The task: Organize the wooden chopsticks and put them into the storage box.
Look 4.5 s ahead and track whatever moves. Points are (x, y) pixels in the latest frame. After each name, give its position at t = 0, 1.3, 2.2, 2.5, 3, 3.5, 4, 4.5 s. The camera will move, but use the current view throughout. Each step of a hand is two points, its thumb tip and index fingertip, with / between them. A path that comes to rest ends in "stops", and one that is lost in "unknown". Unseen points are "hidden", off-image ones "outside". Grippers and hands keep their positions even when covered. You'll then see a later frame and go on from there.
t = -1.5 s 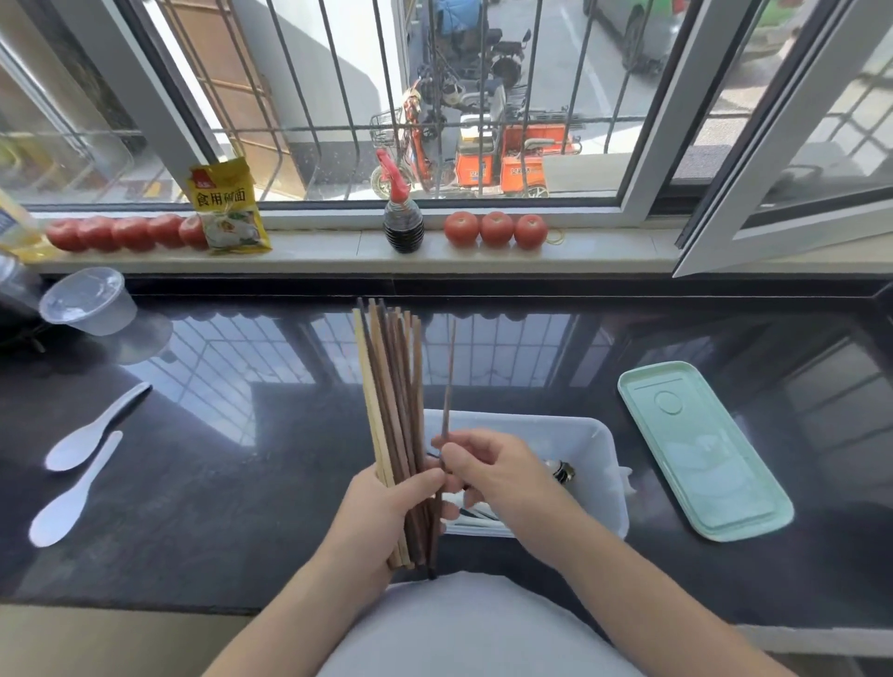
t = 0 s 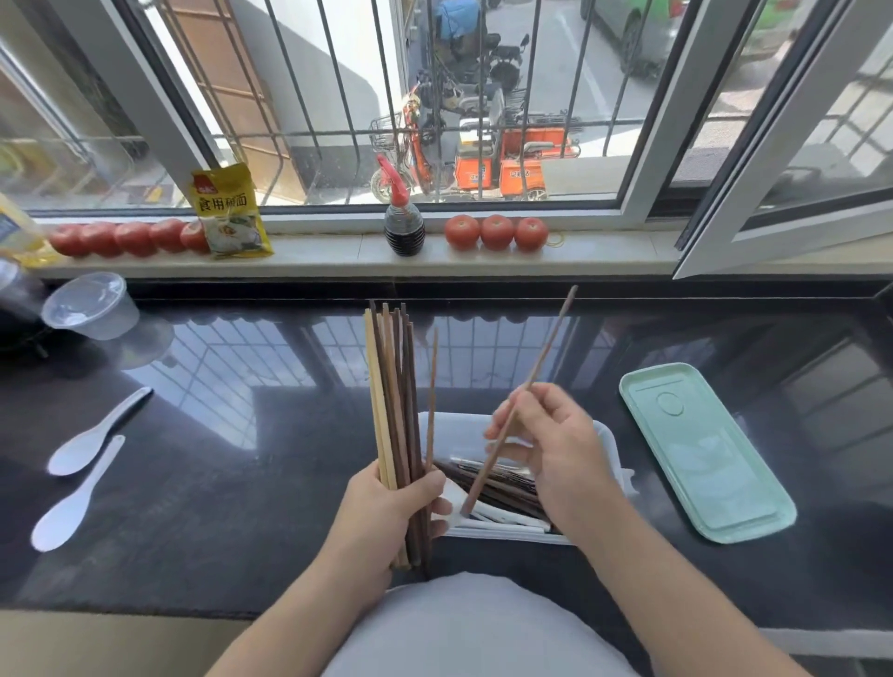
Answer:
bundle of wooden chopsticks: (399, 440) (410, 440) (372, 448) (411, 441) (352, 441) (435, 397) (388, 398) (418, 385)
brown wooden chopstick: (519, 401) (505, 400) (468, 478) hidden hidden hidden hidden hidden
dark wooden chopstick: hidden hidden hidden hidden hidden (469, 422) (572, 373) hidden
left hand: (442, 481)/(435, 474) (449, 482)/(445, 480) (418, 469)/(408, 457) (453, 474)/(452, 456) (394, 463)/(389, 460) (465, 435)/(461, 427) (417, 435)/(415, 430) (441, 406)/(434, 413)
right hand: (516, 399)/(503, 406) (499, 400)/(483, 412) (479, 465)/(489, 475) (446, 450)/(436, 466) (526, 487)/(534, 500) (503, 444)/(507, 468) (556, 389)/(542, 402) (509, 492)/(511, 493)

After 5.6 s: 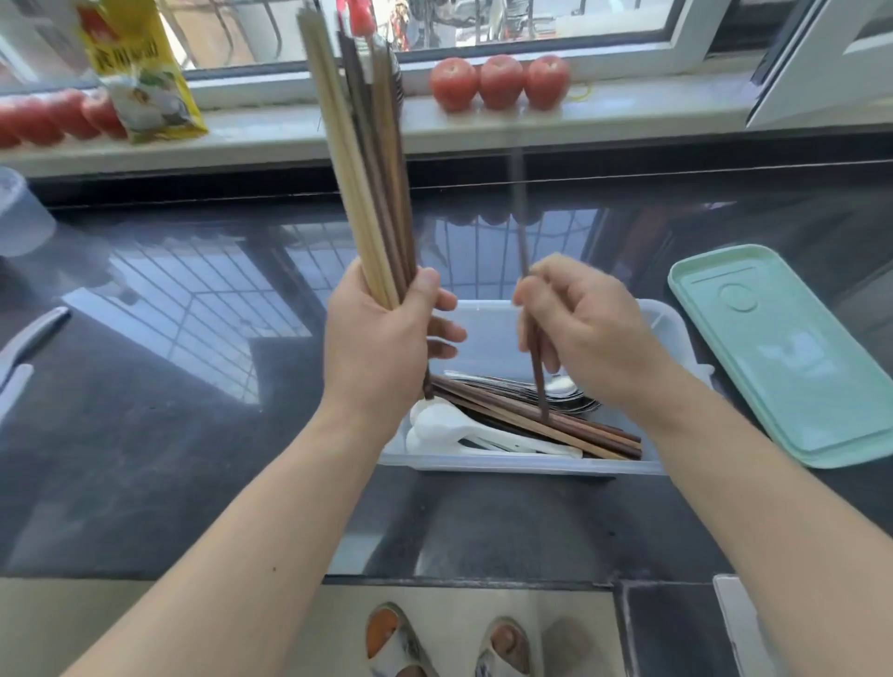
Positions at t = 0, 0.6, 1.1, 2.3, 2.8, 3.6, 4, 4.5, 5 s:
bundle of wooden chopsticks: (381, 209) (366, 207) (403, 301) (213, 374) (241, 426) (201, 439) (244, 442) (187, 448) (179, 460)
left hand: (427, 272)/(420, 278) (419, 273)/(411, 288) (404, 368)/(394, 380) (239, 401)/(270, 396) (299, 459)/(302, 440) (239, 439)/(256, 450) (306, 475)/(305, 458) (245, 451)/(260, 465) (230, 463)/(250, 456)
right hand: (524, 283)/(521, 313) (519, 419)/(526, 404) (513, 502)/(485, 477) (492, 500)/(503, 524) (450, 450)/(448, 471) (501, 497)/(497, 508) (408, 462)/(400, 488) (497, 390)/(484, 422) (467, 500)/(459, 484)

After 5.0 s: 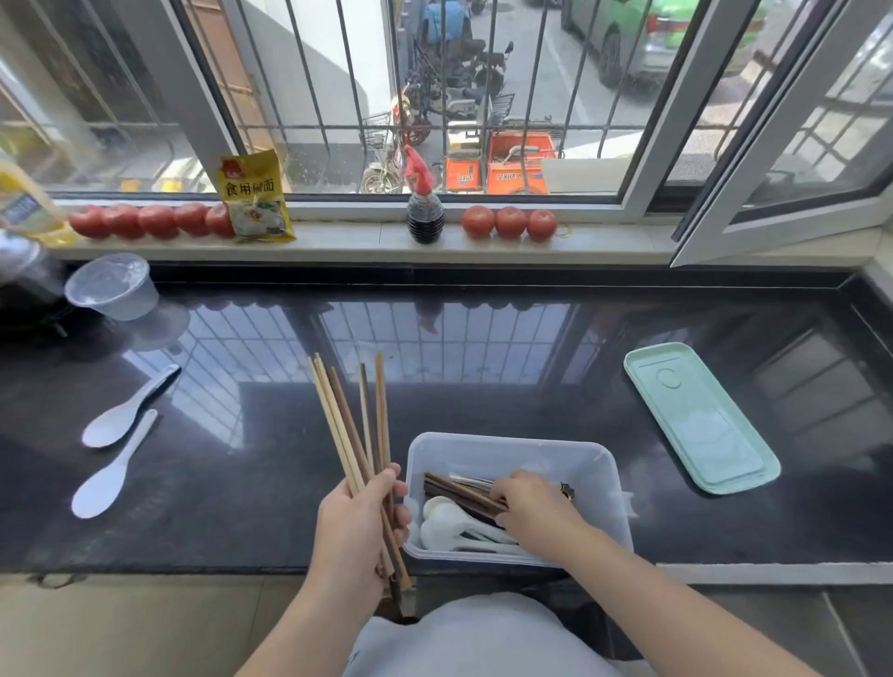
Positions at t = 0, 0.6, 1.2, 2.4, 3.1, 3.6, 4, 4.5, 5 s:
bundle of wooden chopsticks: (363, 472) (423, 466) (361, 458) (364, 462) (427, 461) (356, 456) (366, 469) (438, 460) (373, 463)
left hand: (391, 474)/(399, 471) (455, 478)/(468, 472) (391, 467)/(395, 459) (392, 460)/(400, 465) (456, 475)/(469, 465) (383, 456)/(391, 455) (394, 465)/(401, 467) (463, 473)/(479, 474) (399, 458)/(406, 465)
right hand: (503, 507)/(495, 499) (453, 465)/(441, 469) (526, 500)/(528, 511) (518, 490)/(534, 503) (467, 457)/(451, 468) (519, 434)/(519, 447) (487, 498)/(497, 492) (464, 455)/(449, 474) (541, 391)/(535, 398)

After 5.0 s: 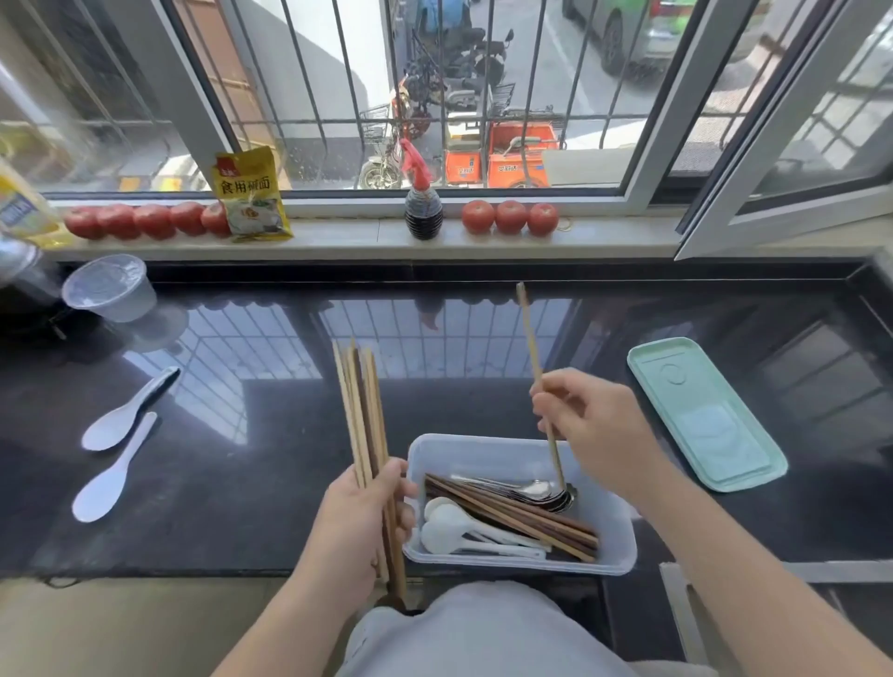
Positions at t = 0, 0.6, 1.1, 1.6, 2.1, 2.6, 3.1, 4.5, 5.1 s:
bundle of wooden chopsticks: (371, 468) (404, 475) (388, 465) (380, 471) (423, 469) (367, 480) (416, 478) (440, 480) (379, 473)
left hand: (397, 462)/(405, 469) (427, 486)/(432, 479) (420, 472)/(430, 476) (408, 477)/(415, 471) (453, 480)/(465, 484) (389, 476)/(402, 481) (432, 477)/(441, 491) (458, 478)/(474, 474) (391, 483)/(408, 467)
right hand: (541, 393)/(535, 401) (483, 472)/(485, 489) (560, 387)/(547, 398) (494, 497)/(502, 498) (518, 412)/(504, 436) (501, 498)/(521, 510) (456, 470)/(448, 482) (448, 461)/(445, 479) (519, 502)/(524, 513)

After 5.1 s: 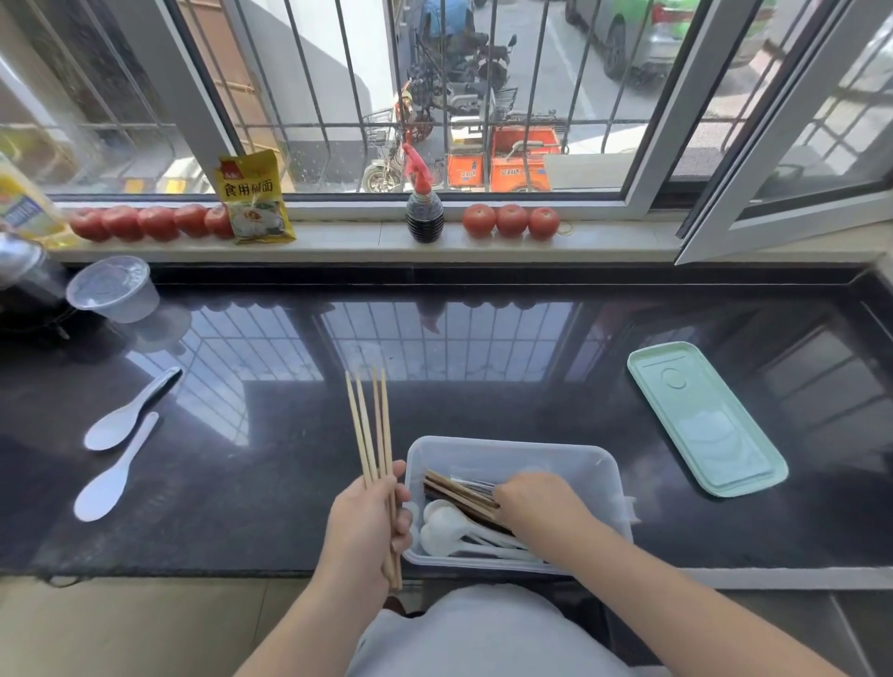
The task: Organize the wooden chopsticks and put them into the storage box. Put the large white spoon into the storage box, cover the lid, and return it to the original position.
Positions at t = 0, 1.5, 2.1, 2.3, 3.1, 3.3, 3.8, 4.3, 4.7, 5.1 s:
bundle of wooden chopsticks: (378, 475) (400, 482) (377, 477) (384, 480) (443, 472) (381, 481) (404, 504) (468, 457) (487, 505) (487, 505)
left hand: (390, 484)/(406, 469) (417, 488)/(430, 479) (386, 483)/(409, 479) (385, 497)/(404, 479) (448, 490)/(474, 493) (402, 502)/(414, 492) (425, 507)/(433, 519) (463, 503)/(464, 485) (427, 518)/(428, 499) (387, 539)/(400, 525)
right hand: (518, 505)/(523, 516) (499, 479)/(504, 490) (520, 474)/(538, 489) (506, 502)/(519, 508) (506, 435)/(493, 454) (531, 458)/(530, 473) (509, 490)/(518, 504) (533, 502)/(519, 514) (558, 529)/(547, 526) (493, 480)/(476, 490)

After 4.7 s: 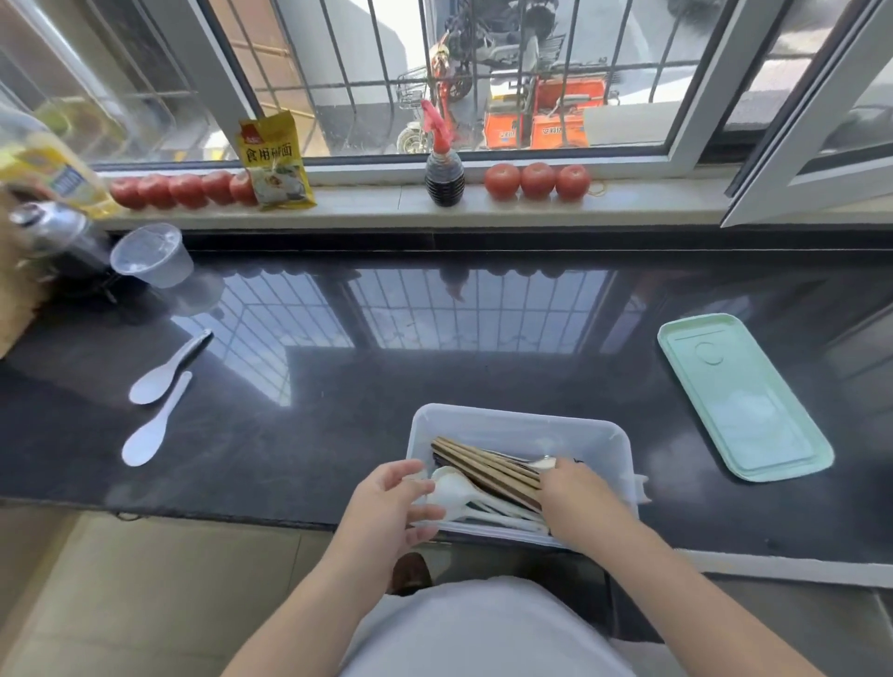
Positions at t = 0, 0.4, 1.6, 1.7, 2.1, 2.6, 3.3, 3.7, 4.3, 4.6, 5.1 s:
large white spoon: (156, 423) (156, 423) (178, 436) (199, 433) (227, 407) (154, 402) (517, 461) (527, 456) hidden hidden hidden
large white spoon: (167, 370) (167, 370) (167, 370) (166, 367) (185, 390) (160, 372) (376, 447) (459, 437) (519, 457) (565, 468) (565, 468)
left hand: (424, 483)/(427, 465) (384, 500)/(398, 488) (70, 417)/(86, 411) (107, 383)/(123, 377) (151, 390)/(168, 395) (152, 373)/(170, 371) (372, 458)/(392, 447) (471, 445)/(486, 441) (429, 464)/(427, 440) (468, 472)/(482, 456) (534, 442)/(550, 437)
right hand: (563, 503)/(553, 498) (494, 450)/(477, 459) (240, 442)/(219, 440) (251, 456)/(234, 447) (256, 425)/(238, 444) (180, 420)/(173, 446) (577, 495)/(557, 482) (509, 485)/(493, 487) (564, 486)/(545, 457) (659, 444)/(639, 434) (751, 520)/(737, 489)

